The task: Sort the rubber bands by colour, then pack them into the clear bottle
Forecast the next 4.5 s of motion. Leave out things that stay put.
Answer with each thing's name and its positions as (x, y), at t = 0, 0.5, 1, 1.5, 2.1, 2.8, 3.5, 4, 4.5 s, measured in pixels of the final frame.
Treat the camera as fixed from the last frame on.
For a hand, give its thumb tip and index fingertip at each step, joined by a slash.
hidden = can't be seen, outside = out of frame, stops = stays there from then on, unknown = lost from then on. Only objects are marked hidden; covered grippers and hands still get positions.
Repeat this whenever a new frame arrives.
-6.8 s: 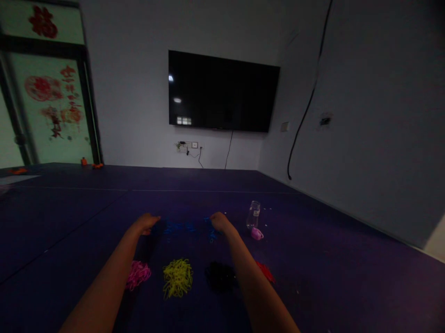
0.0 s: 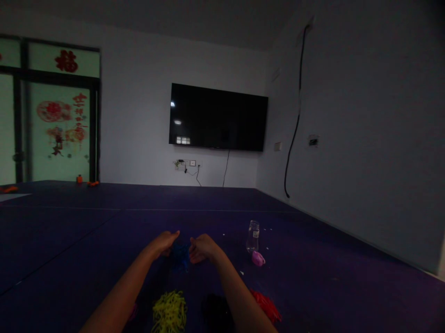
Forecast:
blue rubber bands: (181, 252) (182, 251) (179, 248) (179, 250) (180, 255) (184, 256) (189, 256) stops
left hand: (179, 232)/(176, 243) (185, 232)/(182, 245) (183, 232)/(178, 246) (182, 230)/(179, 243) (160, 203)/(162, 211) (155, 197)/(158, 203) (146, 191)/(151, 199) (140, 192)/(147, 210) (147, 196)/(149, 205)
right hand: (187, 239)/(186, 254) (182, 240)/(184, 260) (180, 245)/(180, 264) (183, 239)/(179, 251) (168, 271)/(180, 236) (171, 254)/(175, 254) (189, 233)/(198, 245) (274, 266)/(288, 289) (280, 280)/(282, 288)

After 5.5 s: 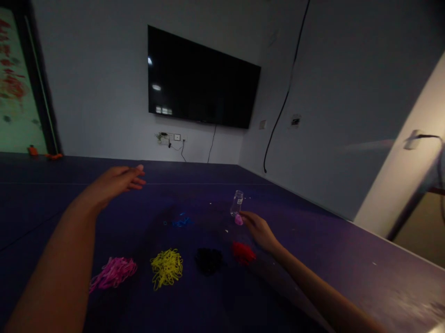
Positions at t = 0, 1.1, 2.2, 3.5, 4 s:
left hand: (145, 168)/(145, 177) (150, 169)/(150, 180) (150, 172)/(148, 182) (159, 177)/(155, 188) (157, 176)/(154, 187)
right hand: (243, 219)/(238, 214) (162, 219)/(175, 214) (186, 211)/(188, 215) (212, 227)/(205, 226) (183, 227)/(174, 220)

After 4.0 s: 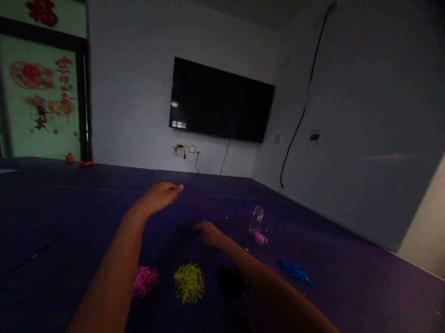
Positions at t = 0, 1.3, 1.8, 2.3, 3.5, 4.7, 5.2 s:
left hand: (184, 187)/(179, 198) (195, 200)/(187, 209) (197, 203)/(190, 211) (195, 204)/(189, 210) outside outside outside
right hand: (200, 241)/(191, 232) (221, 240)/(216, 240) (291, 256)/(288, 260) (292, 253)/(293, 259) (239, 303)/(249, 317) (251, 305)/(261, 318) (253, 295)/(262, 309)

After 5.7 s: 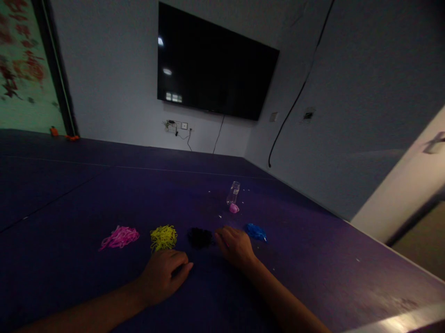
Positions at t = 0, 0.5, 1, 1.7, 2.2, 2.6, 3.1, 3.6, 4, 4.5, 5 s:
blue rubber bands: (256, 232) (256, 232) (256, 232) (256, 232) (253, 230) (250, 229) (252, 227) (250, 230) (250, 230) (242, 234) (241, 231)
clear plastic bottle: (233, 192) (233, 192) (212, 210) (176, 243) (181, 249) (184, 250) (190, 245) (190, 245) (190, 244) (190, 244) (192, 251)
left hand: (190, 263)/(184, 275) (189, 258)/(193, 258) (188, 254)/(190, 232) (183, 250)/(183, 231) (185, 255)/(187, 236) (185, 259)/(189, 240) (184, 255)/(190, 231) (185, 255)/(190, 234) (184, 256)/(190, 234) (184, 257)/(190, 235) (185, 260)/(192, 237)
right hand: (218, 235)/(216, 236) (233, 187)/(238, 177) (224, 205)/(227, 191) (217, 223)/(214, 215) (249, 222)/(252, 219) (248, 227)/(255, 223) (255, 229)/(252, 226) (257, 227)/(252, 223) (255, 221)/(250, 217) (231, 225)/(228, 224) (251, 215)/(247, 223)

